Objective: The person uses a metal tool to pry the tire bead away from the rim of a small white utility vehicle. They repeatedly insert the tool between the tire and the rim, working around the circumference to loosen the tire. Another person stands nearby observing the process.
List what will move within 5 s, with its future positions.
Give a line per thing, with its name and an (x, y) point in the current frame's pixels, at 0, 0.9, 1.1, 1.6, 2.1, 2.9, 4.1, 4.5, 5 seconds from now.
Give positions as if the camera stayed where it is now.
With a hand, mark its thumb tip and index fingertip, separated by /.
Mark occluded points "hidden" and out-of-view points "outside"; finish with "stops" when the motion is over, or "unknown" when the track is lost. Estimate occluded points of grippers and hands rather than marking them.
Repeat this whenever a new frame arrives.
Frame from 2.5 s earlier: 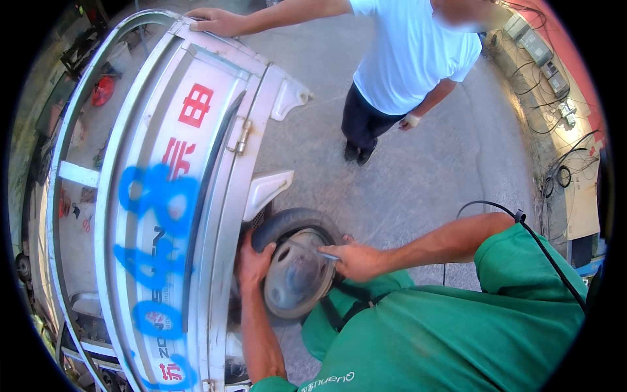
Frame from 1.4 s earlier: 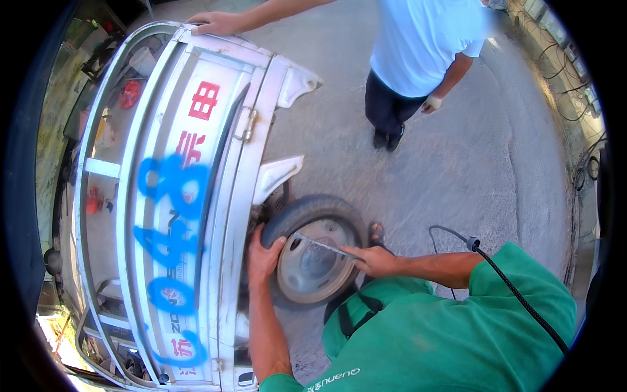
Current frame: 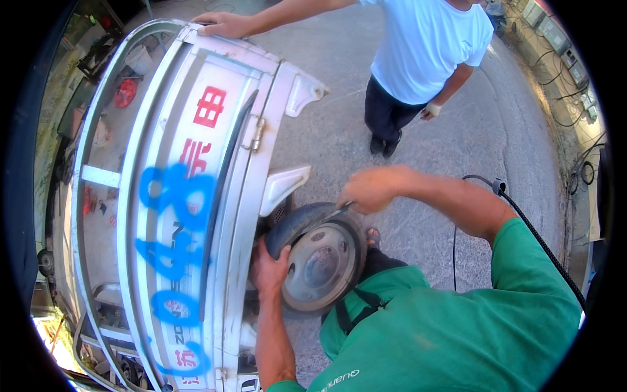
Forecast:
metal pry tool: (329, 216) (308, 230) (309, 227) (314, 232) (338, 248) (332, 256) (350, 238) (367, 232) (360, 204)
wheel with black tire and silver rim: (316, 261) (306, 269) (308, 266) (308, 267) (311, 262) (318, 259) (327, 255) (331, 257) (329, 251)
left hand: (287, 249)/(262, 235) (282, 245)/(259, 231) (286, 243)/(261, 227) (286, 242)/(261, 228) (288, 239)/(263, 225) (289, 239)/(266, 229) (291, 252)/(263, 241) (298, 239)/(271, 226) (302, 232)/(274, 224)
right hand: (360, 207)/(343, 208) (334, 238)/(336, 232) (337, 234)/(337, 229) (332, 241)/(336, 241) (347, 258)/(347, 254) (347, 274)/(348, 272) (387, 255)/(371, 243) (400, 236)/(384, 228) (383, 203)/(369, 203)

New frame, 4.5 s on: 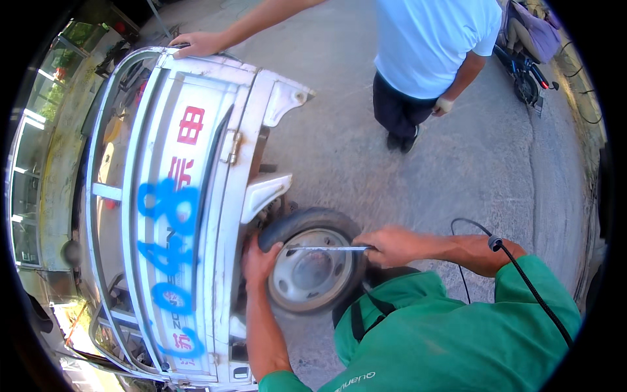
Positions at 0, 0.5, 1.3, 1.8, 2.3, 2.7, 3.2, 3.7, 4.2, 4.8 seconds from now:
metal pry tool: (333, 248) (327, 219) (299, 201) (308, 227) (316, 252) (319, 259) (332, 261) (326, 275) (303, 251) (271, 215)
wheel with black tire and silver rim: (312, 265) (310, 259) (302, 252) (306, 260) (301, 264) (306, 266) (307, 268) (307, 269) (296, 269) (294, 264)
left hand: (279, 246)/(256, 232) (282, 240)/(258, 230) (283, 227)/(262, 216) (287, 231)/(264, 219) (276, 227)/(260, 223) (274, 228)/(258, 223) (271, 231)/(258, 227) (268, 267)/(242, 256) (265, 258)/(240, 246) (268, 247)/(246, 235)
right hand: (369, 255)/(353, 244) (350, 220)/(339, 217) (310, 191)/(311, 197) (318, 220)/(317, 222) (330, 265)/(326, 254) (335, 277)/(329, 260) (350, 279)/(345, 269) (355, 292)/(340, 275) (331, 261)/(315, 249) (288, 216)/(285, 212)

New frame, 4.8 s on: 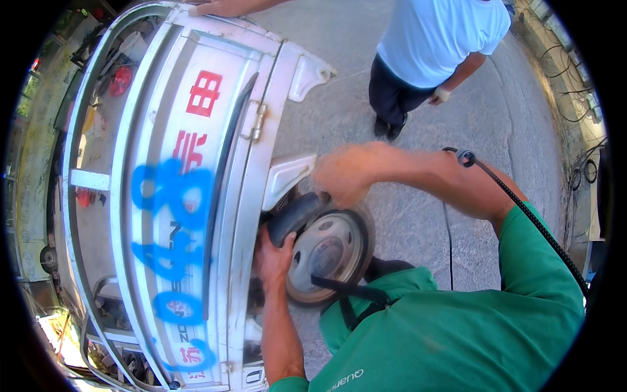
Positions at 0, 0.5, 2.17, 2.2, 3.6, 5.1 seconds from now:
metal pry tool: (319, 200) hidden (345, 254) (346, 252) (380, 248) (411, 274)
wheel with black tire and silver rim: (321, 253) (322, 252) (334, 264) (335, 263) (333, 261) (358, 264)
left hand: (292, 236)/(264, 225) (294, 235)/(266, 222) (295, 213)/(281, 207) (295, 215)/(280, 208) (294, 245)/(269, 232) (330, 234)/(299, 239)
right hand: (344, 201)/(332, 196) (353, 227)/(351, 221) (376, 266)/(367, 256) (378, 265)/(369, 254) (415, 251)/(401, 241) (436, 279)/(426, 270)

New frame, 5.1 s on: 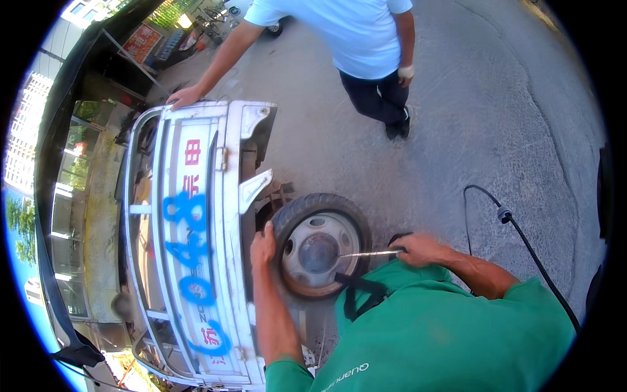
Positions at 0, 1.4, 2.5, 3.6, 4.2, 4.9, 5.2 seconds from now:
metal pry tool: (374, 253) (408, 221) (410, 225) (416, 206) stops
left hand: (271, 222)/(264, 233) (347, 285)/(337, 283) (341, 292)/(335, 290) (351, 284)/(340, 286) (358, 280)/(348, 279) (358, 274)/(348, 275) (345, 287)/(334, 288)
right hand: (402, 254)/(393, 246) (389, 217)/(394, 211) (401, 211)/(406, 212) (357, 280)/(349, 277) (352, 282)/(350, 278) (356, 253)/(355, 250) (363, 261)/(358, 255)

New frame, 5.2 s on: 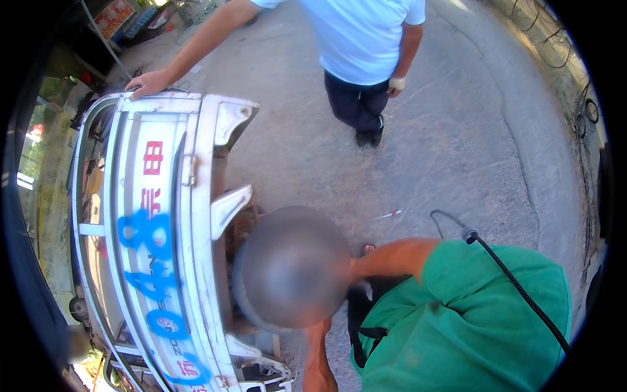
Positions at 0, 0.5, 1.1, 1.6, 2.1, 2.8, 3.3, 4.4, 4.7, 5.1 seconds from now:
left hand: (332, 311)/(319, 311) (340, 300)/(332, 297) (348, 301)/(338, 296) (335, 309)/(328, 309) (332, 308)/(327, 309) (334, 308)/(327, 308) (332, 313)/(325, 310) (325, 298)/(321, 304) (321, 299)/(318, 302) (321, 301)/(319, 304)
right hand: (347, 281)/(340, 274) (345, 292)/(343, 285) (345, 292)/(341, 286) (339, 307)/(336, 298) (336, 308)/(333, 302) (335, 309)/(330, 304) (334, 310)/(330, 304) (329, 303)/(323, 299) (327, 303)/(321, 299) (330, 304)/(328, 300)

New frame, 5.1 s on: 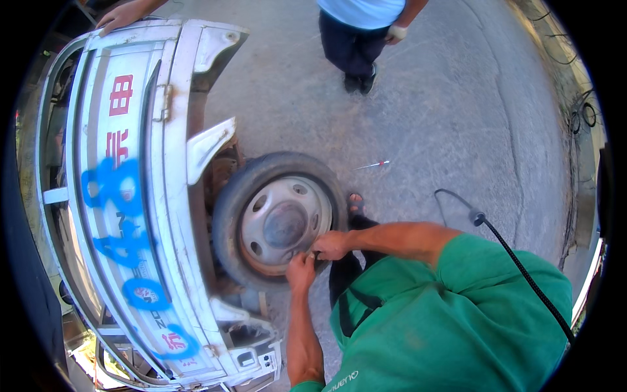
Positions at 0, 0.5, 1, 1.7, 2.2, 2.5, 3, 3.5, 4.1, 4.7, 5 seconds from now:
wheel with black tire and silver rim: (282, 221) (277, 222) (278, 221) (269, 227) (270, 218) (273, 220) (283, 223) (272, 221) (272, 221) (269, 223) (272, 218)
black rubber inner tube: hidden (305, 269) (286, 266) (289, 274) (298, 270) (293, 255) (311, 268) (307, 264) (309, 270) stops
left hand: (311, 255)/(309, 259) (302, 270)/(300, 270) (252, 261)/(230, 255) (246, 264)/(221, 259) (244, 256)/(219, 250) (247, 256)/(221, 250) (256, 264)/(228, 262) (246, 257)/(221, 254) (239, 250)/(215, 239) (238, 247)/(215, 233) (237, 231)/(216, 209)
right hand: (322, 258)/(319, 254) (312, 272)/(305, 267) (303, 259)/(302, 260) (318, 276)/(315, 265) (341, 269)/(313, 259) (313, 254)/(315, 251) (344, 257)/(341, 252) (319, 230)/(326, 223) (320, 230)/(330, 234) (328, 229)/(345, 229) (322, 221)/(336, 225)

